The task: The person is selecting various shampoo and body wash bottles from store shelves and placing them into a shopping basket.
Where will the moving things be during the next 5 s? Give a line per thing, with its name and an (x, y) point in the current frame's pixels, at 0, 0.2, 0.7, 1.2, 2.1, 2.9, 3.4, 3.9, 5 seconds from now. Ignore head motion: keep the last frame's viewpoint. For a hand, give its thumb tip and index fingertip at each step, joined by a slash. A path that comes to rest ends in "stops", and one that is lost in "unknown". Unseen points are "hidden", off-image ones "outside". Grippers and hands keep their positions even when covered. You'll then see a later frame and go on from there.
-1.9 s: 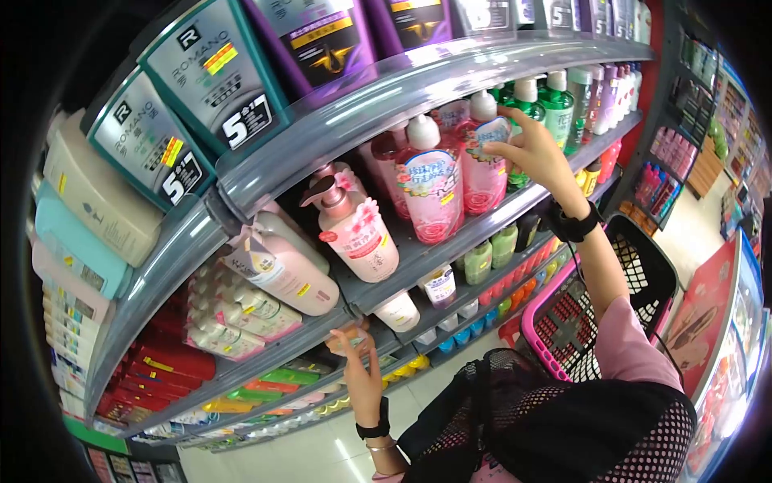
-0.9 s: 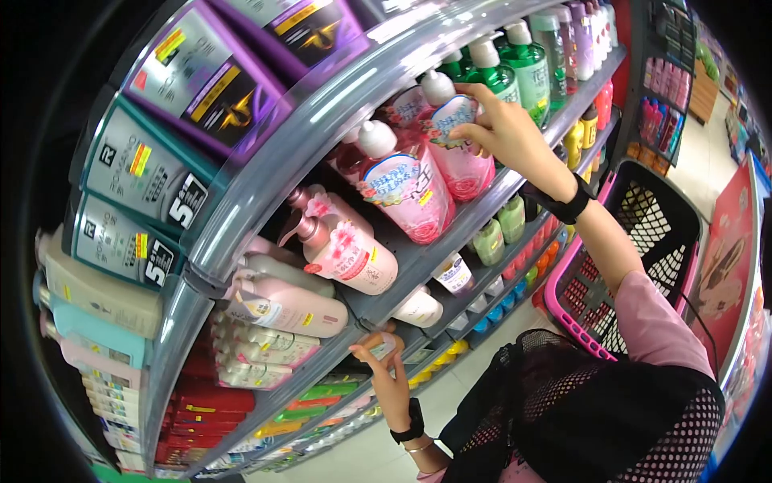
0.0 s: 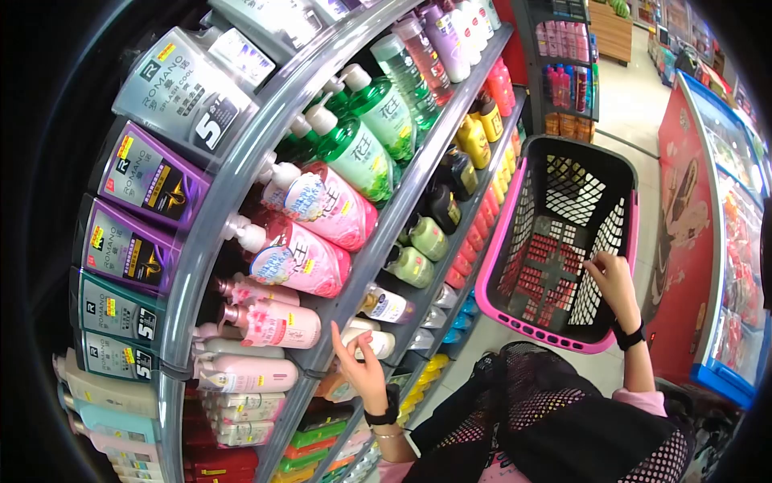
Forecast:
left hand: (362, 339)/(331, 324) (369, 330)/(328, 314) (346, 346)/(320, 321) (351, 343)/(319, 320) (348, 342)/(317, 322) (376, 346)/(351, 323) (529, 332)/(508, 320) (553, 333)/(512, 326) (590, 273)/(563, 277)
right hand: (589, 263)/(595, 267) (611, 285)/(622, 268) (610, 289)/(626, 262) (611, 293)/(619, 270) (614, 295)/(615, 290) (610, 295)/(614, 289) (648, 246)/(647, 244) (664, 184)/(663, 185) unknown

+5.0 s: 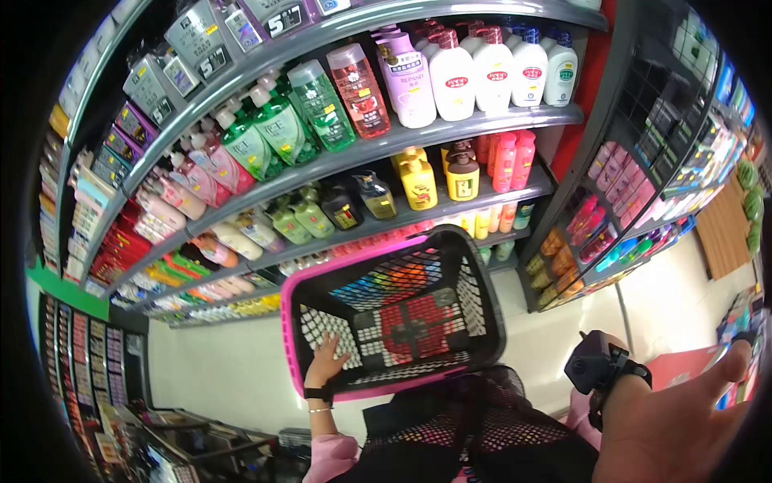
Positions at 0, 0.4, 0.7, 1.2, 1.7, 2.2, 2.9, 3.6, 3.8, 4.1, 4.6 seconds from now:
left hand: (351, 357)/(338, 335) (388, 369)/(370, 351) (381, 383)/(364, 367) (365, 385)/(351, 373) (356, 387)/(334, 380) (359, 386)/(344, 379) stops

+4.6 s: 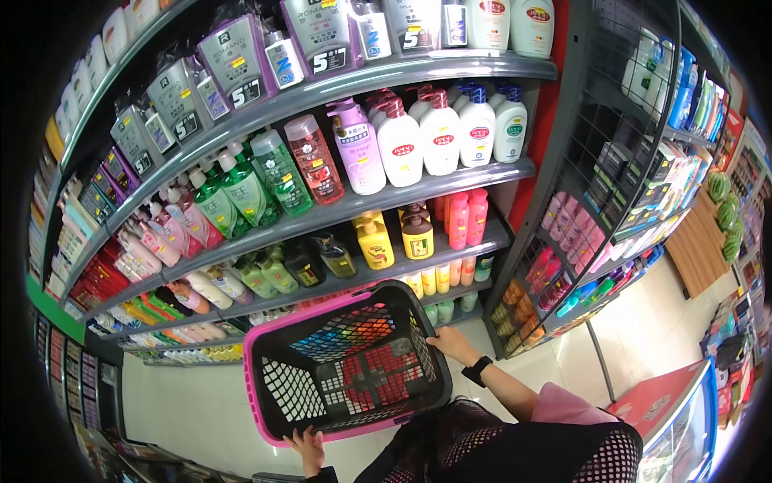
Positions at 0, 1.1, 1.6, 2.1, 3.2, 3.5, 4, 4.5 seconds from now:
right hand: (427, 340)/(436, 340) (425, 340)/(433, 341) (426, 340)/(435, 340) (421, 312)/(425, 302) (344, 129)/(352, 113) (342, 127)/(350, 112) (344, 116)/(348, 103) (337, 116)/(349, 104)

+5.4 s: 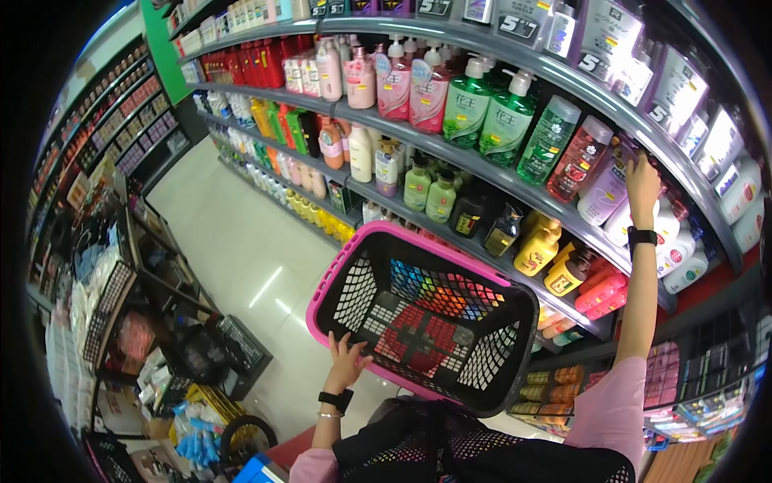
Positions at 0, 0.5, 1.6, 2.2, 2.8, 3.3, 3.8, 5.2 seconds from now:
black and pink shopping basket: (425, 318) (416, 317) (346, 278) (347, 217) stops
left hand: (371, 361)/(364, 345) (373, 361)/(366, 346) (229, 323)/(230, 314) (225, 228)/(227, 221) (241, 179)/(245, 174) (243, 173)/(246, 169) (248, 172)/(252, 167) (260, 157)/(265, 153)
right hand: (631, 159)/(639, 154) (633, 171)/(638, 159) (336, 222)/(341, 219) (316, 154)/(321, 144) (311, 125)/(317, 120) (299, 125)/(310, 110) (303, 126)/(313, 114) (300, 119)/(305, 121)

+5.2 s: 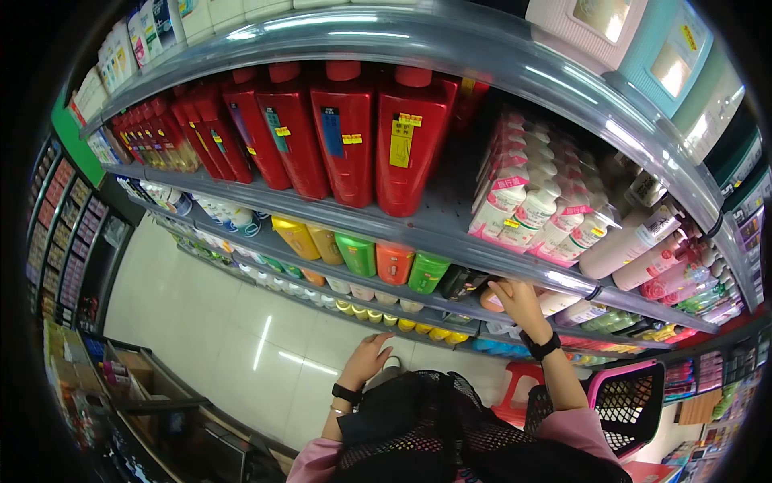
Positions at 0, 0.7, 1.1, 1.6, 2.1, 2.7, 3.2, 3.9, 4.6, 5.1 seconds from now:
left hand: (391, 349)/(391, 334) (340, 233)/(329, 203) (369, 191)/(328, 163) (369, 191)/(324, 158) (368, 191)/(323, 157) (368, 190)/(320, 157) (364, 191)/(319, 163) (355, 259)/(346, 235) (432, 391)/(426, 388) (425, 410)/(416, 414)
right hand: (493, 286)/(499, 285) (485, 297)/(488, 291) (431, 218)/(455, 178) (390, 198)/(433, 161) (394, 201)/(424, 162) (392, 201)/(429, 167) (392, 200)/(429, 166) (435, 216)/(436, 209) (447, 376)/(442, 375) (434, 401)/(443, 396)

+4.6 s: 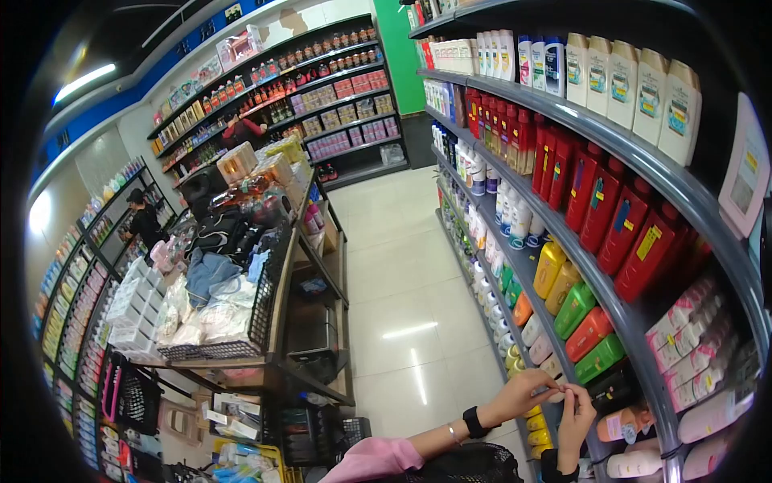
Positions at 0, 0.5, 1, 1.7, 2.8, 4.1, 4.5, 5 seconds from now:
left hand: (554, 393)/(553, 388) (536, 402)/(529, 399) (484, 304)/(483, 299) (423, 254)/(419, 248) (429, 173)/(430, 171) (441, 138)/(442, 139) (443, 139)/(445, 137) (454, 147)/(457, 141)
right hand: (570, 392)/(567, 391) (543, 405)/(549, 408) (492, 310)/(493, 301) (419, 256)/(416, 250) (435, 177)/(435, 176) (459, 151)/(460, 151) (461, 152)/(467, 151) (457, 167)/(464, 168)

